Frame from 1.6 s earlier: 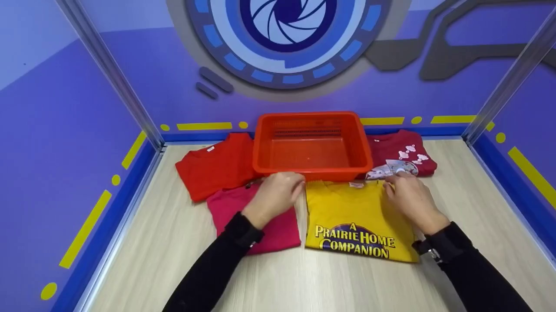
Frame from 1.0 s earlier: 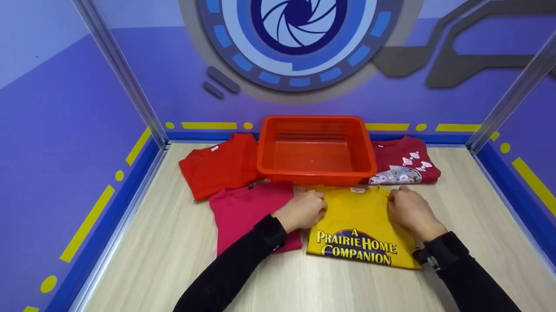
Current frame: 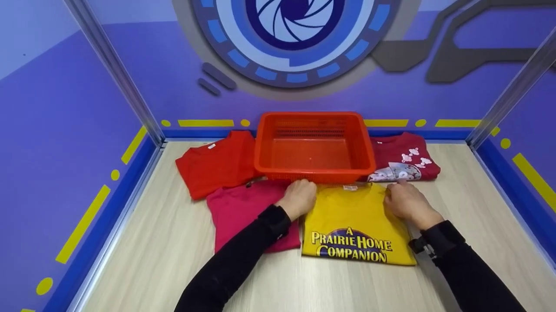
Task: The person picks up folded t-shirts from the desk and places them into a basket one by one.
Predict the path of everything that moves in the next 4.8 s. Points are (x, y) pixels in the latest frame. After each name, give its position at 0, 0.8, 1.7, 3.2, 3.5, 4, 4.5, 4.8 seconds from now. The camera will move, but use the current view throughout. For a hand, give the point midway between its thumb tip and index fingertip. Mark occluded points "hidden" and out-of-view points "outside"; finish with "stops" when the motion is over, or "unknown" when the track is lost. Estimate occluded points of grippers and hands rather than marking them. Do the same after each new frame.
yellow printed t-shirt: (353, 224) (357, 214) (321, 155) (312, 164) (313, 163) (313, 160) (312, 158) (312, 154)
left hand: (313, 199) (321, 186) (279, 130) (277, 145) (280, 149) (280, 150) (282, 151) (281, 142)
right hand: (390, 199) (400, 183) (380, 132) (350, 149) (351, 152) (349, 151) (345, 151) (348, 143)

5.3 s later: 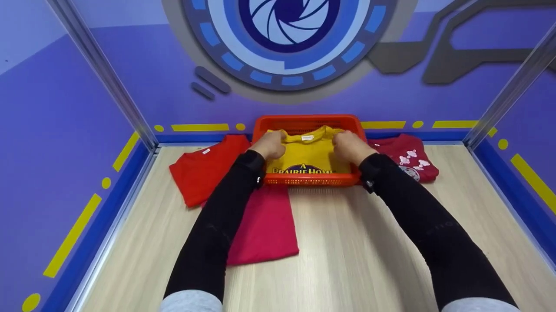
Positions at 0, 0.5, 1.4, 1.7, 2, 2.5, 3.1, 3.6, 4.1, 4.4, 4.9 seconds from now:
plain pink t-shirt: (262, 225) (262, 225) (262, 225) (262, 225) (254, 226) (257, 228) (299, 225) (320, 225) stops
left hand: (288, 146) (289, 173) (303, 178) (276, 205) (237, 214) (236, 216) (276, 215) (296, 212) (288, 201) stops
right hand: (338, 152) (333, 174) (321, 182) (301, 215) (282, 212) (281, 222) (320, 222) (343, 222) (353, 199) stops

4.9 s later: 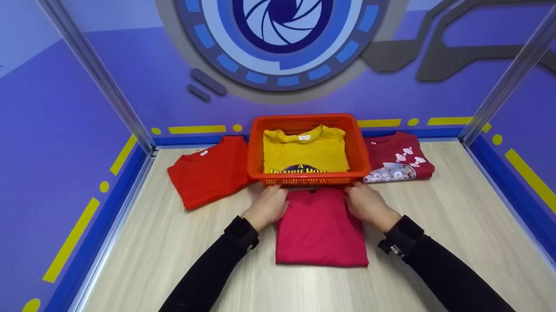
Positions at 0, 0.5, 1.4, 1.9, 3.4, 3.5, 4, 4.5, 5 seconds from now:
plain pink t-shirt: (319, 227) (319, 230) (315, 210) (313, 182) (308, 162) (307, 161) (304, 157) (306, 151) (307, 151)
left hand: (290, 203) (290, 203) (286, 185) (278, 168) (274, 149) (274, 150) (277, 146) (280, 135) (285, 129)
right hand: (349, 200) (352, 200) (353, 183) (361, 165) (339, 145) (339, 146) (340, 138) (341, 132) (340, 127)

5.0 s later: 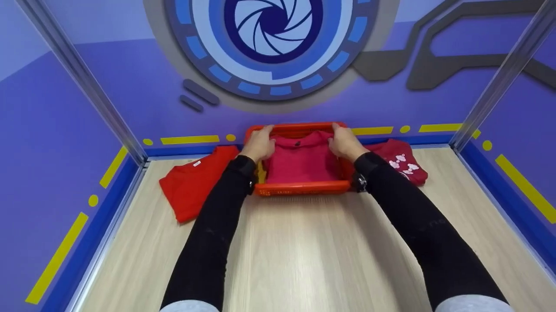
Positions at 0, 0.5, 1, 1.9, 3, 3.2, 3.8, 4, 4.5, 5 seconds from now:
plain bright red t-shirt: (193, 184) (193, 184) (193, 184) (193, 184) (199, 192) (202, 202) (218, 218) (217, 220) (218, 231) (245, 248)
left hand: (278, 138) (294, 181) (290, 177) (257, 199) (243, 197) (245, 206) (224, 206) (200, 203) (204, 216) (228, 230)
right hand: (333, 135) (317, 179) (322, 181) (334, 222) (311, 229) (295, 232) (270, 221) (251, 216) (245, 232) (275, 245)

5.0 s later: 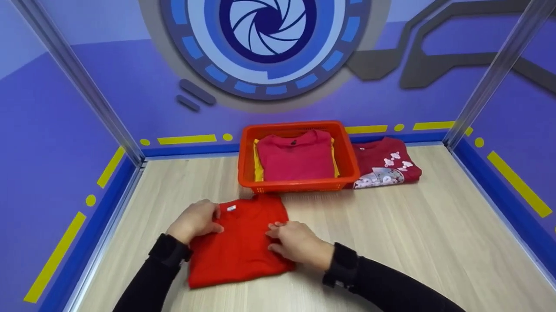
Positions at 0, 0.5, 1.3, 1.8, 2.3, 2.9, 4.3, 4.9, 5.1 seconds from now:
plain bright red t-shirt: (241, 241) (278, 237) (306, 232) (308, 233) (309, 236) (308, 222) (301, 186) (297, 166) (297, 165)
left hand: (224, 228) (255, 222) (270, 210) (277, 210) (278, 209) (280, 198) (270, 173) (268, 147) (269, 148)
right hand: (272, 242) (308, 233) (346, 205) (340, 201) (341, 203) (348, 192) (352, 163) (337, 137) (334, 138)

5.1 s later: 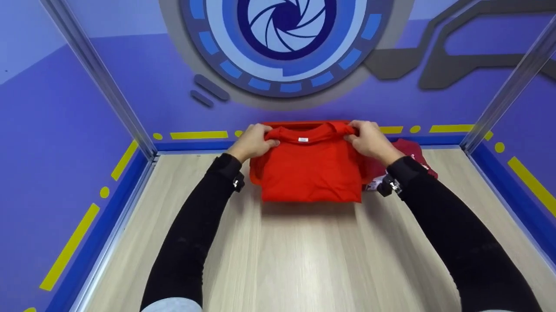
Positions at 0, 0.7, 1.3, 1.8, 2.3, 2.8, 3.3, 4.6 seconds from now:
dark red t-shirt with butterfly print: (408, 156) (408, 156) (408, 156) (408, 156) (408, 156) (408, 156) (408, 156) (395, 163)
left hand: (282, 146) (282, 157) (281, 152) (280, 145) (285, 141) (295, 163) (302, 176) (311, 226)
right hand: (348, 139) (342, 146) (341, 143) (342, 142) (342, 140) (329, 157) (328, 182) (393, 167)

